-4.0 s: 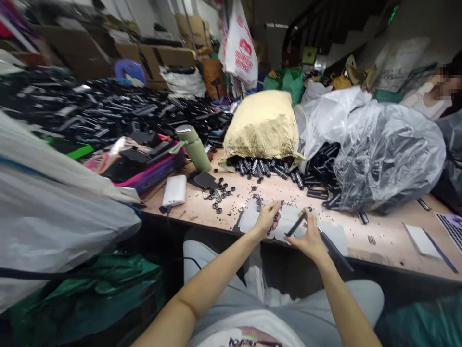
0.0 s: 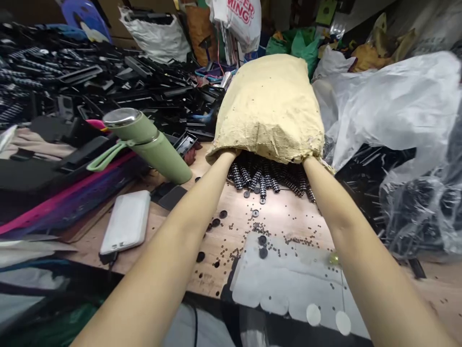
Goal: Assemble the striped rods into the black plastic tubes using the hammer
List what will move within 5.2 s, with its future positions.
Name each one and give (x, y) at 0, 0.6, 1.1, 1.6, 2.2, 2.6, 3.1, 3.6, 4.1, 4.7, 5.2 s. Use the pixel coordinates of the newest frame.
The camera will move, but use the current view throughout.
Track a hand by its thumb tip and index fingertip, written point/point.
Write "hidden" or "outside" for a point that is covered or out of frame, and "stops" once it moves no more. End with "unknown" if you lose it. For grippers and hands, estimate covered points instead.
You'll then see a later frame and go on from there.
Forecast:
pile of striped rods: hidden hidden (267, 208) (264, 225) stops
striped rod: hidden hidden hidden hidden hidden hidden hidden (283, 260) (284, 252) (318, 328) (323, 343)
black plastic tube: hidden hidden hidden hidden hidden hidden (330, 260) (324, 317) (327, 293) (333, 328) (323, 321)

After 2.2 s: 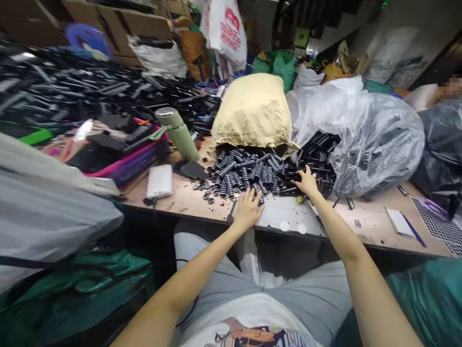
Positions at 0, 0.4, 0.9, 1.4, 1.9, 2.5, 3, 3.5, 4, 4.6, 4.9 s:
hammer with yellow-green head: (312, 211) (312, 211) (312, 211) (312, 211) (312, 211) (312, 211) (312, 211) (312, 211) (318, 225) (298, 224) (295, 220)
striped rod: hidden hidden hidden (261, 193) (263, 194) (275, 210) (279, 218) (286, 215) (280, 214) (269, 213) hidden
black plastic tube: hidden hidden (289, 193) (285, 220) (293, 221) (286, 215) (282, 218) (290, 213) (285, 215) hidden hidden
left hand: (263, 205)/(261, 192) (265, 202)/(266, 193) (286, 190)/(286, 192) (284, 224)/(284, 226) (260, 198)/(266, 199) (280, 198)/(284, 197) (285, 201)/(287, 207) (285, 220)/(291, 208) (277, 215)/(285, 213) (291, 232)/(291, 212) (287, 220)/(290, 208)
right hand: (293, 180)/(297, 173) (300, 177)/(301, 174) (299, 190)/(290, 189) (289, 216)/(281, 213) (283, 227)/(298, 206) (274, 237)/(289, 196) (274, 235)/(285, 199) (288, 225)/(298, 206) (318, 227)/(319, 235) (295, 230)/(293, 234) (297, 229)/(297, 235)

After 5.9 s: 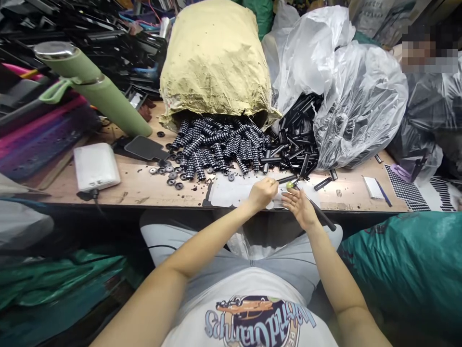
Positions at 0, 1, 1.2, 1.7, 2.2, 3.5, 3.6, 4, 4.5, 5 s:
hammer with yellow-green head: (312, 202) (312, 202) (312, 202) (312, 202) (312, 202) (305, 193) (304, 196) (305, 198) (308, 201) (308, 201)
striped rod: hidden (252, 171) (257, 184) (256, 194) (266, 191) hidden hidden hidden hidden hidden
black plastic tube: (286, 179) (274, 194) (271, 193) (261, 191) (272, 189) hidden hidden hidden hidden hidden
black plastic tube: hidden hidden hidden hidden hidden hidden hidden (272, 172) (274, 142) (277, 161)
left hand: (276, 184)/(276, 187) (256, 167)/(261, 164) (260, 170)/(265, 169) (264, 173)/(264, 181) (266, 194)/(272, 186) (273, 181)/(270, 180) (269, 169)/(266, 170) (265, 172)/(263, 178) (236, 143)/(233, 137) (217, 132)/(214, 133)
right hand: (301, 187)/(286, 191) (267, 206)/(277, 178) (263, 209)/(277, 173) (256, 207)/(264, 173) (276, 200)/(286, 182) (305, 194)/(306, 200) (303, 190)/(304, 194) (266, 182)/(273, 154) (263, 151)/(278, 126) (264, 176)/(283, 142)

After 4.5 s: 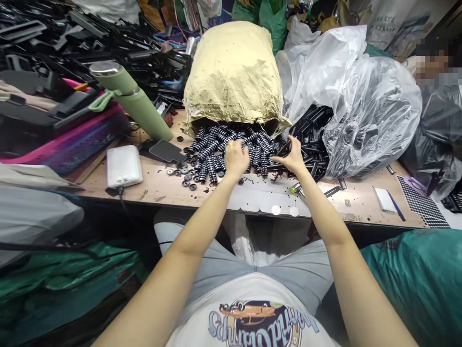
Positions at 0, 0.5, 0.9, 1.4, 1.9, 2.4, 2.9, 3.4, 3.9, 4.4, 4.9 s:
hammer with yellow-green head: (305, 200) (305, 200) (305, 200) (305, 200) (305, 200) (305, 200) (305, 200) (305, 200) (305, 200) (313, 207) (302, 205)
striped rod: hidden hidden (272, 193) (267, 188) (261, 186) (269, 196) (269, 200) (270, 206) (271, 205) (274, 196) (278, 196)
black plastic tube: (283, 150) (285, 169) (282, 194) (288, 198) (286, 201) (281, 203) (277, 202) (275, 205) (275, 204) (281, 195) (282, 194)
left hand: (247, 150)/(244, 145) (231, 141)/(227, 141) (269, 187)/(269, 186) (266, 192)/(266, 184) (267, 186)/(265, 182) (275, 179)/(278, 176) (275, 182)/(279, 184) (278, 185)/(279, 191) (280, 188)/(283, 191) (270, 199)/(278, 195) (278, 205)/(281, 194)
right hand: (272, 158)/(287, 136) (272, 183)/(291, 151) (271, 206)/(290, 175) (275, 211)/(297, 180) (273, 216)/(294, 183) (269, 225)/(287, 181) (266, 227)/(281, 180) (265, 227)/(276, 182) (268, 220)/(278, 185) (311, 209)/(316, 209) (304, 212)/(301, 220)

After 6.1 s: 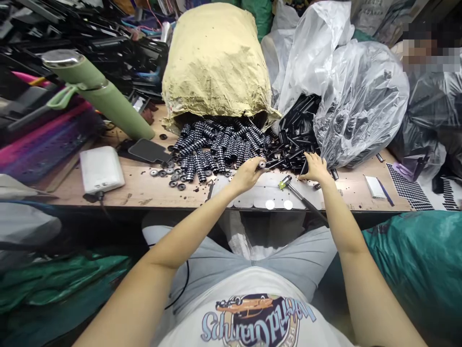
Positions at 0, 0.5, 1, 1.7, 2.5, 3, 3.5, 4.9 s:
hammer with yellow-green head: (302, 198) (302, 198) (302, 198) (302, 198) (265, 203) (301, 194) hidden (303, 202)
striped rod: (261, 165) (259, 188) (260, 196) (270, 191) hidden hidden hidden hidden
black plastic tube: (305, 168) (271, 189) (265, 194) (275, 188) hidden hidden hidden hidden
striped rod: hidden hidden hidden hidden hidden hidden (243, 154) (251, 178)
black plastic tube: hidden hidden hidden hidden hidden (268, 165) (261, 162) (266, 177)
left hand: (265, 167)/(265, 164) (265, 169)/(269, 168) (268, 174)/(269, 181) (267, 195)/(273, 187) (275, 201)/(275, 185) (256, 157)/(254, 150) (251, 154)/(252, 152) (260, 176)/(256, 179)
right hand: (296, 174)/(305, 154) (262, 207)/(274, 166) (257, 213)/(266, 172) (277, 201)/(287, 184) (273, 206)/(273, 210) (302, 193)/(304, 195) (270, 160)/(267, 161) (269, 185)/(267, 182)

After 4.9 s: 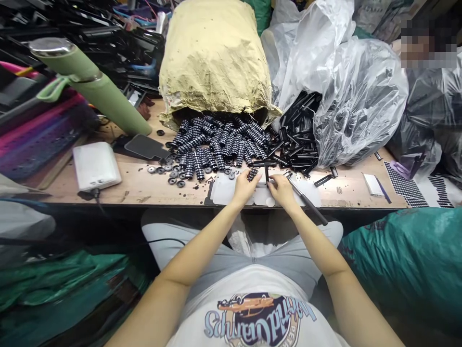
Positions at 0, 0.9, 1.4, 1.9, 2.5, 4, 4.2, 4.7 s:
hammer with yellow-green head: (304, 198) (304, 198) (304, 198) (304, 198) (304, 198) (267, 200) (278, 193) hidden
striped rod: (252, 174) (260, 188) (251, 185) (256, 192) (259, 194) hidden hidden hidden
black plastic tube: (267, 174) (270, 189) (272, 192) (261, 191) (264, 192) hidden hidden hidden
left hand: (261, 173)/(257, 176) (266, 191)/(263, 195) (256, 173)/(261, 172) (262, 174)/(265, 176) (266, 175)/(269, 180) (274, 199)/(278, 184) (272, 195)/(276, 187) (247, 150)/(246, 142)
right hand: (269, 182)/(268, 179) (270, 176)/(261, 196) (267, 200)/(273, 177) (256, 208)/(261, 169) (255, 211)/(264, 171) (267, 206)/(272, 212) (279, 198)/(281, 204) (275, 169)/(271, 168)

